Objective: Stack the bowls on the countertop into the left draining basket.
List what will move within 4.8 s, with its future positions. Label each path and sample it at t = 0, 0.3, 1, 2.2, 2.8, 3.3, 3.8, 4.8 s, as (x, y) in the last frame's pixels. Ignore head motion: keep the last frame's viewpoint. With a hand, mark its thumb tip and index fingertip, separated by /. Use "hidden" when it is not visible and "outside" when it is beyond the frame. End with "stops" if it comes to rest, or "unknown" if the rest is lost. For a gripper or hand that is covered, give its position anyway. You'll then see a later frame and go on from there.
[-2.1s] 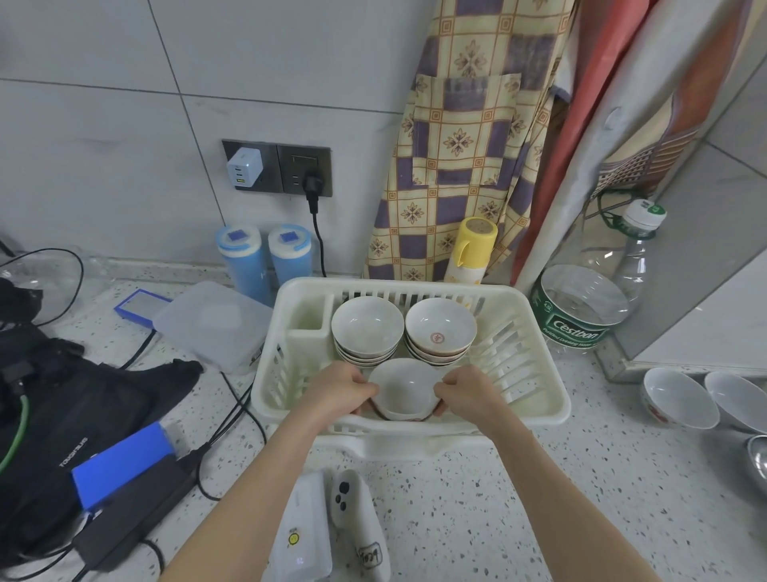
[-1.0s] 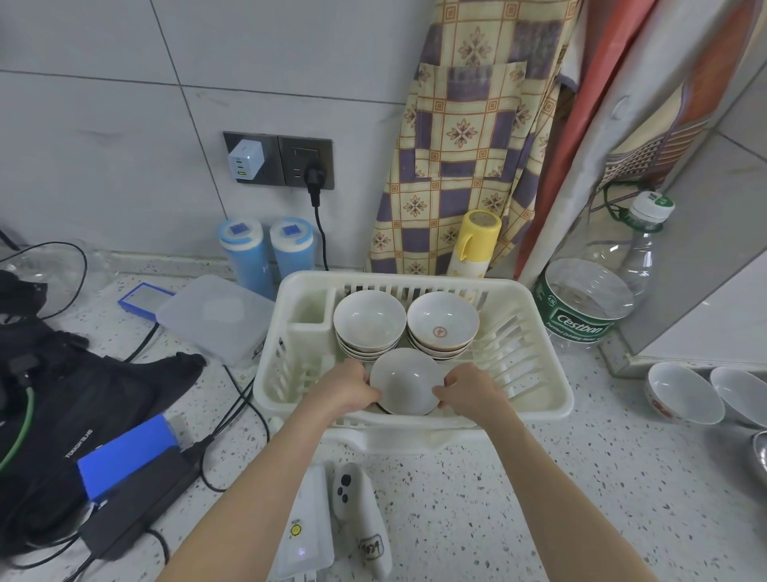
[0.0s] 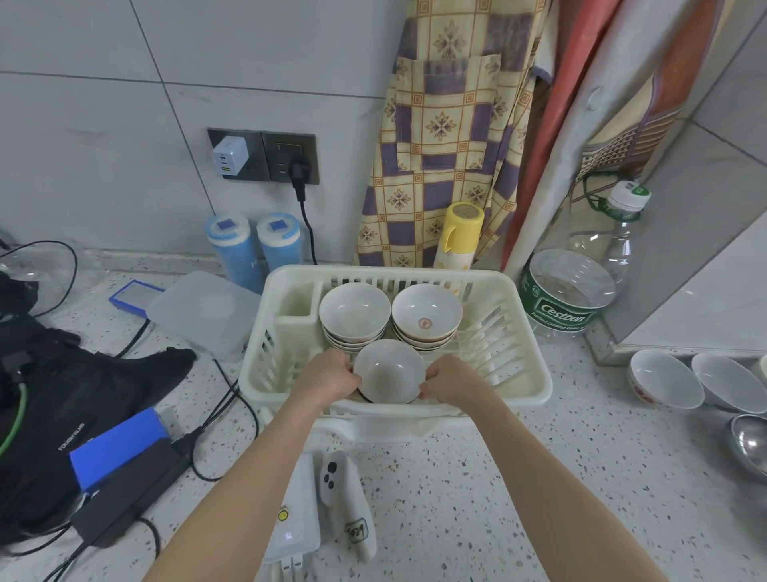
white ceramic bowl: hidden hidden outside outside outside (659, 381) (435, 353) (394, 369)
white bowl with red floral outside: (665, 380) (665, 380) (665, 380) (658, 377) (636, 366) (462, 322) (329, 304) (341, 303)
left hand: (348, 380)/(343, 381) (355, 352)/(356, 354) (629, 426)/(633, 436) (650, 402)/(649, 404) (614, 395)/(616, 388) (443, 358)/(454, 351) (311, 340)/(321, 335) (317, 332)/(324, 325)
right hand: (427, 396)/(430, 399) (427, 375)/(428, 372) (719, 488)/(698, 493) outside outside/(763, 477) (630, 406)/(606, 384) (452, 350)/(444, 331) (423, 362)/(416, 362)

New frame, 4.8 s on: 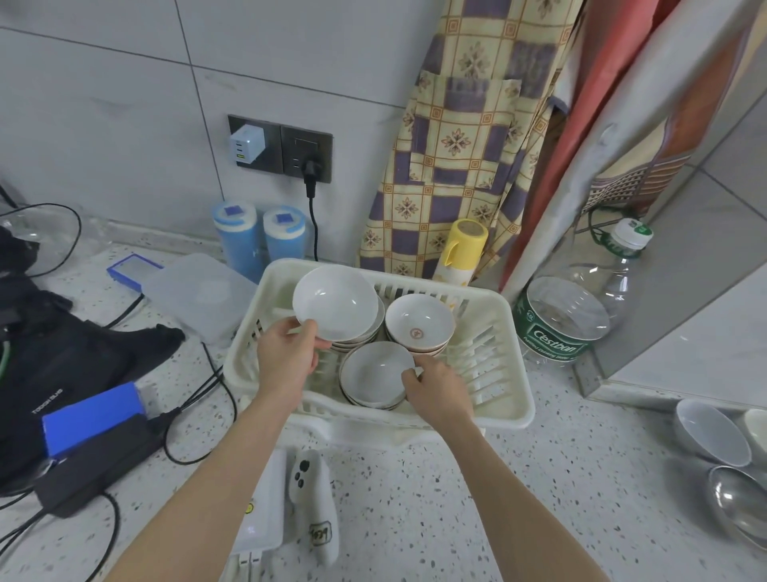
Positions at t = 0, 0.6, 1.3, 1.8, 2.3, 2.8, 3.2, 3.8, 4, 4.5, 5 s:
white ceramic bowl: (379, 373) (373, 378) (373, 379) (375, 393) (375, 393) hidden hidden hidden hidden hidden hidden
white bowl with red floral outside: (336, 302) (346, 314) (352, 321) (353, 321) (379, 360) (378, 367) stops
left hand: (308, 328)/(316, 321) (317, 333)/(325, 324) (322, 336)/(330, 331) (321, 336)/(331, 334) (345, 361)/(353, 364) (345, 366)/(347, 356) (345, 372)/(354, 356) (343, 360)/(334, 364) (344, 371)/(336, 377) (338, 372)/(334, 373) (347, 343)/(339, 344)
right hand: (410, 371)/(403, 371) (410, 369)/(410, 371) (387, 397)/(399, 351) (409, 363)/(408, 366) (414, 376)/(407, 382) (415, 384)/(410, 394) (415, 383)/(410, 392) (420, 365)/(421, 387) (413, 369)/(407, 381) (411, 386)/(410, 395) (431, 354)/(425, 378)

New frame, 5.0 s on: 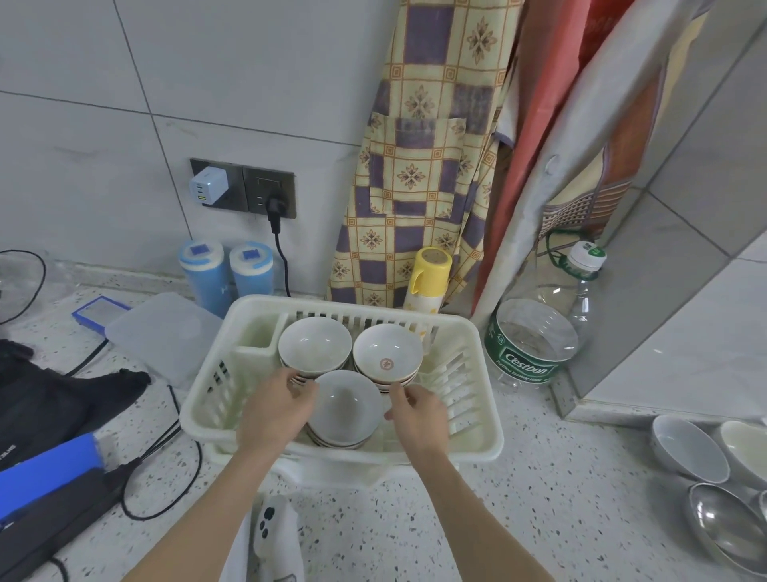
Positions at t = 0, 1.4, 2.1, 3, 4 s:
off-white ceramic bowl: hidden outside outside (710, 498) (315, 384)
white bowl with red emblem: hidden outside outside outside (441, 403)
left hand: (310, 380)/(303, 381) outside outside (660, 528)/(671, 524) (288, 428)/(303, 424)
right hand: (396, 387)/(391, 412) outside outside outside (474, 405)/(478, 418)

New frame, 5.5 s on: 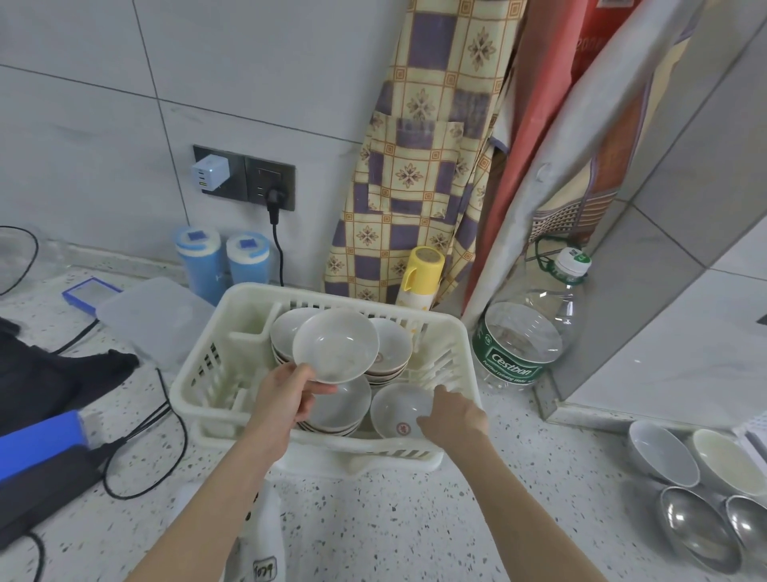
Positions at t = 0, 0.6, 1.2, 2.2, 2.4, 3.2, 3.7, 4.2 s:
off-white ceramic bowl: (336, 346) (339, 348) (358, 353) (412, 401) (410, 407) (407, 408) stops
left hand: (310, 377)/(319, 374) (314, 375)/(324, 374) (329, 375)/(338, 372) (385, 403)/(379, 398) (385, 406)/(384, 401) (394, 426)/(387, 408) (400, 429)/(393, 415) (437, 419)/(436, 404)
right hand: (421, 413)/(440, 395) (428, 432)/(439, 413) (434, 393)/(439, 394) (450, 403)/(440, 400) (446, 405)/(439, 405) (447, 411)/(443, 405) (443, 419)/(444, 407) (502, 419)/(490, 410)

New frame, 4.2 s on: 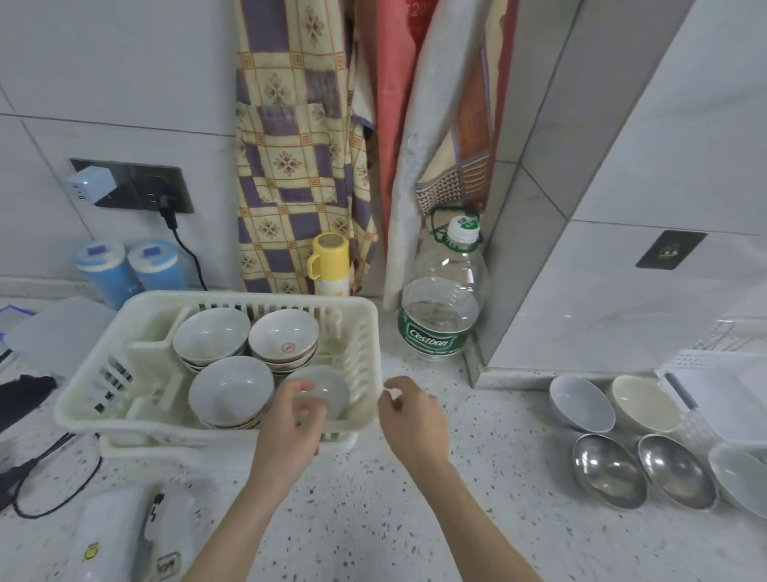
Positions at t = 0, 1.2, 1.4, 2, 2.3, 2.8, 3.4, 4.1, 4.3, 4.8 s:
pale blue-white bowl: (581, 403) (581, 402) (578, 401) (569, 395) (570, 398) (480, 365) (248, 352) (220, 338) (218, 332) (225, 341)
pale blue-white bowl: (741, 476) (766, 473) outside outside outside (674, 421) (331, 371) (274, 384) (272, 386) (262, 391)
left hand: (319, 400)/(317, 386) (560, 414)/(560, 421) (555, 413)/(557, 419) (544, 409)/(551, 419) (543, 415)/(550, 423) (455, 394)/(465, 395) (228, 388)/(236, 391) (202, 368)/(200, 381) (201, 366)/(207, 373) (211, 375)/(217, 378)
right hand: (387, 392)/(381, 384) (763, 506)/(748, 512) (760, 502)/(751, 507) (760, 524)/(749, 521) outside (655, 454)/(645, 452) (382, 385)/(372, 380) (347, 375)/(352, 365) (348, 374)/(350, 363) (352, 387)/(348, 396)

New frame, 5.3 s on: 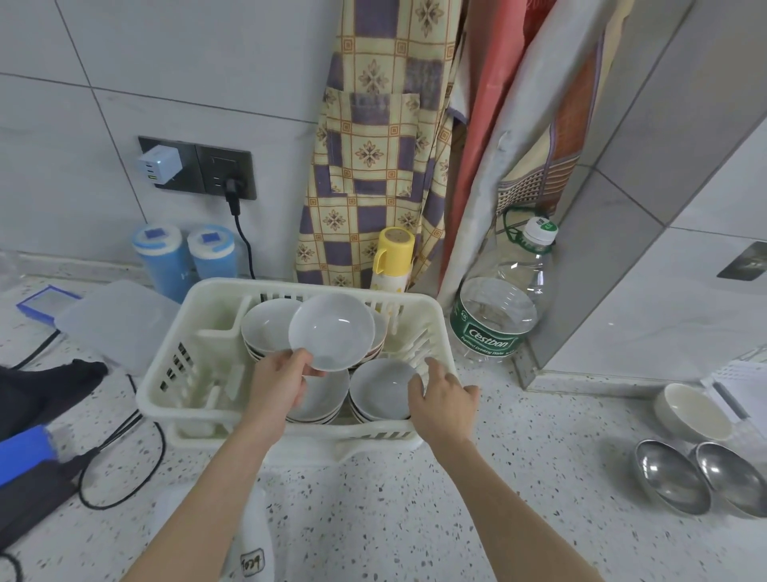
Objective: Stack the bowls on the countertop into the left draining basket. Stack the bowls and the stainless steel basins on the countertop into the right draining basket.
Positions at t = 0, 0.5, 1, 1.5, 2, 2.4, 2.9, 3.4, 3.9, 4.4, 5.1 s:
pale blue-white bowl: (332, 331) (386, 366) (394, 377) (395, 380) (394, 383) (391, 385) (389, 385) (397, 385) (397, 385) (397, 385) hidden
left hand: (305, 359)/(311, 367) (355, 365)/(349, 389) (366, 374)/(365, 366) (364, 377)/(364, 379) (360, 383)/(356, 385) (356, 383)/(353, 363) (365, 382)/(359, 366) (457, 423)/(465, 440) (595, 515)/(601, 526) (706, 581)/outside outside
right hand: (423, 373)/(427, 359) (423, 369)/(419, 372) (435, 379)/(423, 373) (433, 383)/(423, 380) (431, 387)/(421, 392) (428, 391)/(425, 399) (422, 374)/(429, 363) (540, 426)/(526, 423) (663, 491)/(648, 486) outside outside

